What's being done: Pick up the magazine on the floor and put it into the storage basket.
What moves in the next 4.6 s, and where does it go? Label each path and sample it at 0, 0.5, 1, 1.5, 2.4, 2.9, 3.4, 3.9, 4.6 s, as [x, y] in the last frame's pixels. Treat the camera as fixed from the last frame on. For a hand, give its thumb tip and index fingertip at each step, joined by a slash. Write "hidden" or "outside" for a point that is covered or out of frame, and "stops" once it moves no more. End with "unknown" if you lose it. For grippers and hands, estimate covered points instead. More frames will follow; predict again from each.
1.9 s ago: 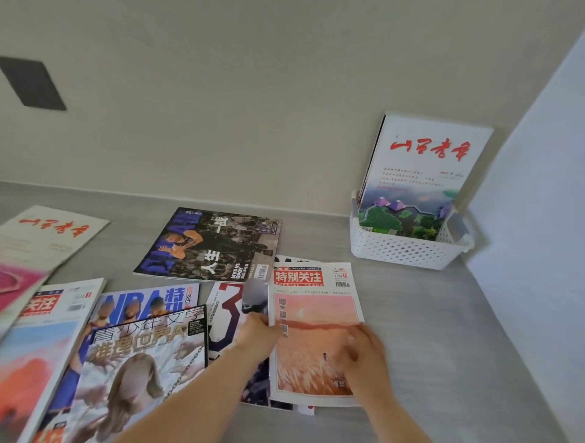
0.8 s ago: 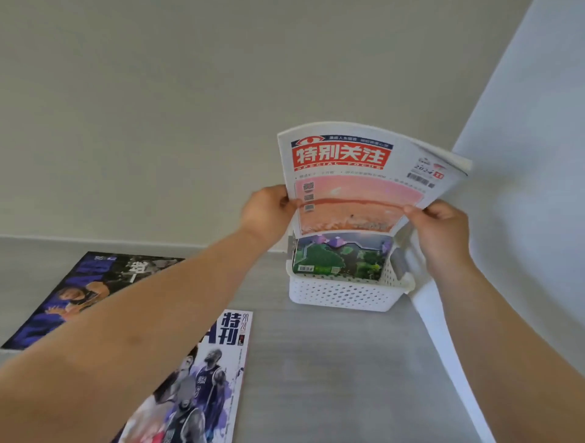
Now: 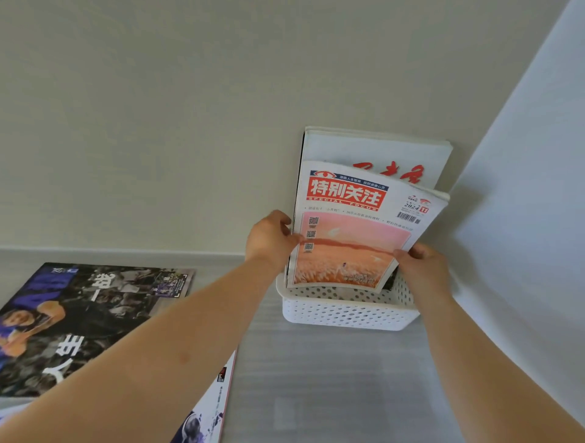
Special Focus magazine with peach field cover: [352, 234] [351, 225] [333, 255] [333, 255] [333, 255] [333, 255] [333, 255] [333, 255] hidden
magazine with girl and reaching hands cover: outside outside outside outside outside [220, 312] [363, 202] [353, 237] [351, 231]
left hand: [300, 233]/[289, 221] [300, 220]/[295, 210] [157, 339]/[169, 321] outside outside [83, 300]/[95, 303] [298, 182]/[308, 182] [308, 211]/[314, 209] [299, 218]/[281, 197]
right hand: [394, 249]/[394, 235] [384, 238]/[402, 211] [335, 308]/[350, 266] outside outside [269, 349]/[263, 375] [405, 214]/[398, 213] [380, 248]/[379, 245] [387, 252]/[400, 231]

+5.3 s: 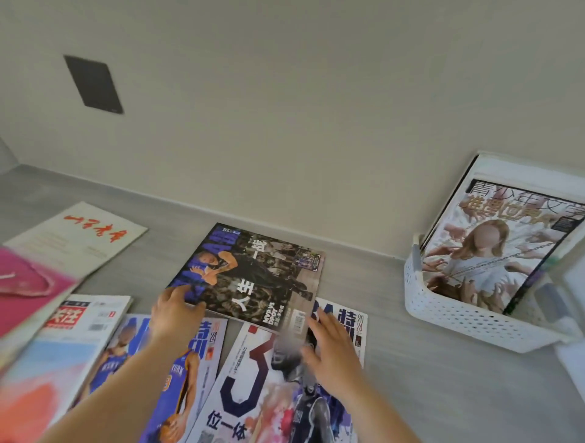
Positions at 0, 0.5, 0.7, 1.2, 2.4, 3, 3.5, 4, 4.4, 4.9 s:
black NBA magazine: [251, 276] [249, 274] [248, 273] [275, 235] [544, 210] [505, 253] [500, 247] [507, 248] [512, 248] [512, 248]
left hand: [199, 303]/[188, 287] [185, 276]/[175, 282] [189, 276]/[195, 273] [200, 225]/[209, 221] [471, 197]/[476, 196] [451, 232]/[449, 231] [458, 229]/[450, 209] [425, 248]/[409, 225] [262, 355]/[241, 319] [250, 352]/[247, 337]
right hand: [298, 336]/[304, 304] [283, 343]/[289, 308] [283, 345]/[288, 310] [328, 251]/[368, 221] outside [556, 274]/[555, 264] [542, 259]/[545, 237] [567, 269]/outside [370, 368]/[398, 334] [325, 405]/[356, 365]

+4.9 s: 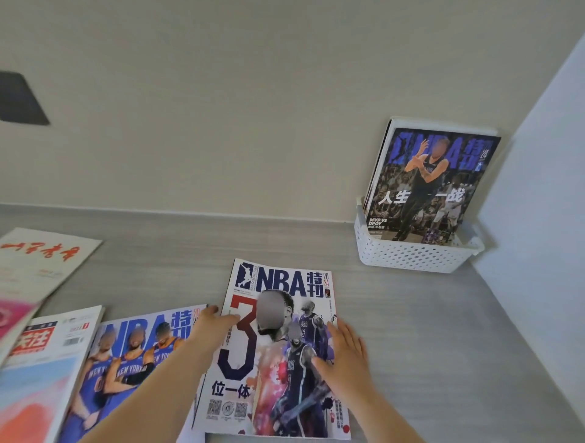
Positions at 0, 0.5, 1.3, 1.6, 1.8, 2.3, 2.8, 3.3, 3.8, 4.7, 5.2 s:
white NBA magazine with large 3: [274, 347] [298, 305] [448, 146] [433, 182] [424, 196] [419, 197] [428, 189] stops
NBA magazine with three blue-jersey players: [123, 370] [123, 370] [123, 370] [123, 370] [123, 370] [123, 370] [123, 370] [123, 370] [153, 406] [195, 358] [317, 269]
left hand: [235, 322]/[229, 312] [256, 285]/[273, 265] [398, 155]/[397, 145] [388, 184]/[389, 175] [381, 196]/[383, 189] [374, 193]/[368, 189] [354, 210]/[353, 209] [172, 360]/[167, 340] [161, 397]/[156, 367] [146, 364]/[122, 331] [254, 262]/[252, 245]
right hand: [309, 347]/[328, 310] [345, 313]/[341, 301] [516, 156]/[516, 150] [485, 190]/[491, 188] [469, 205]/[475, 202] [462, 211]/[462, 199] [467, 214]/[469, 201] [293, 337]/[295, 302] [182, 377]/[191, 346] [208, 313]/[198, 314] [360, 231]/[356, 231]

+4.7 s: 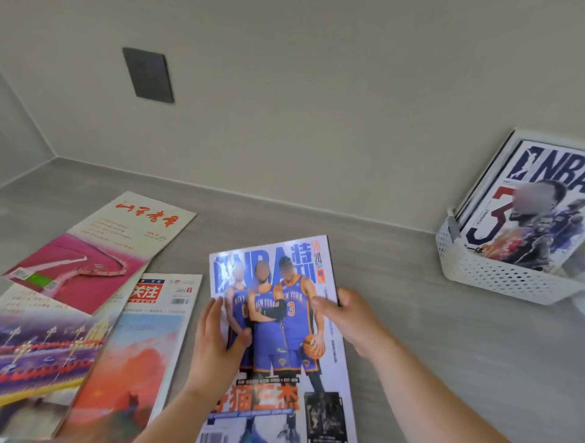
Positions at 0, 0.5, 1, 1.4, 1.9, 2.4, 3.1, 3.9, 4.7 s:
NBA magazine with three blue-jersey players: [276, 338] [409, 276] [518, 185] [534, 188] [496, 225] [484, 226] [554, 169] stops
Special Focus magazine with blue and red cover: [133, 361] [133, 361] [133, 361] [133, 361] [133, 361] [133, 361] [133, 361] [133, 361] [177, 327]
left hand: [243, 334]/[223, 300] [359, 258]/[362, 241] [497, 174]/[501, 156] [518, 175]/[526, 165] [484, 208]/[488, 199] [478, 207]/[465, 204] [347, 290]/[360, 293] [115, 332]/[89, 302] [130, 312]/[111, 292]
right hand: [311, 299]/[304, 298] [487, 246]/[488, 244] outside outside outside outside [491, 282]/[485, 266] [192, 309]/[187, 308] [230, 299]/[220, 292]

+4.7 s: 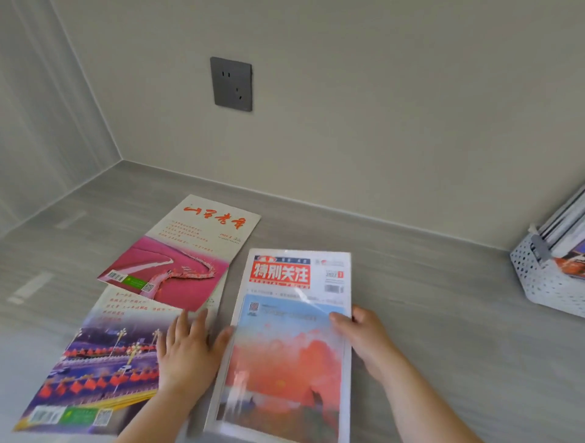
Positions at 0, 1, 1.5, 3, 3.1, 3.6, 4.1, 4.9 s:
Special Focus magazine with blue and red cover: [288, 343] outside outside outside stops
white and pink calligraphy magazine: [183, 251] [183, 251] [183, 251] [183, 251] [183, 251] [198, 250] [205, 251] [342, 200]
left hand: [228, 321]/[203, 300] outside outside [416, 278]/[418, 275] [366, 282]/[371, 280] [172, 266]/[162, 256] [175, 260]/[137, 249] [273, 219]/[279, 218]
right hand: [328, 315]/[320, 307] outside outside [584, 284]/outside [515, 293]/[518, 269] [290, 324]/[296, 311] [290, 323]/[297, 318] [387, 246]/[378, 233]

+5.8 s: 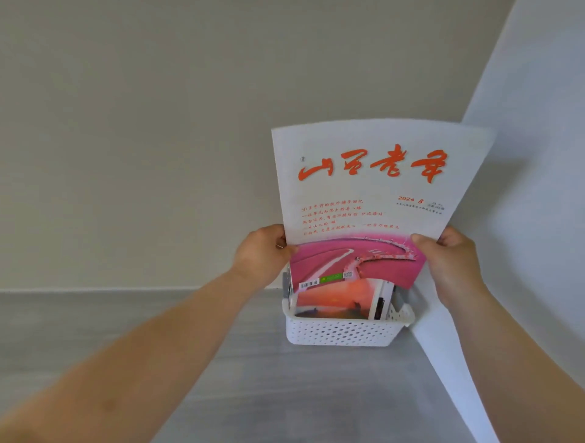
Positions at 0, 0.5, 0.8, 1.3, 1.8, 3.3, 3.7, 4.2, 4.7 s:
white and pink calligraphy magazine: [366, 208] [355, 263] [351, 262] stops
white and purple calligraphy magazine: outside outside outside outside outside outside outside [291, 262] [366, 234]
left hand: [295, 243]/[297, 236] [293, 288]/[296, 285] [295, 278]/[290, 280] [291, 274]/[284, 283] outside outside outside [201, 286]/[183, 293] [309, 248]/[306, 245]
right hand: [410, 234]/[411, 220] [386, 285]/[383, 271] [389, 282]/[390, 267] [403, 287]/[406, 261] [222, 368]/[214, 351] outside outside [320, 291]/[320, 274] [402, 256]/[401, 243]

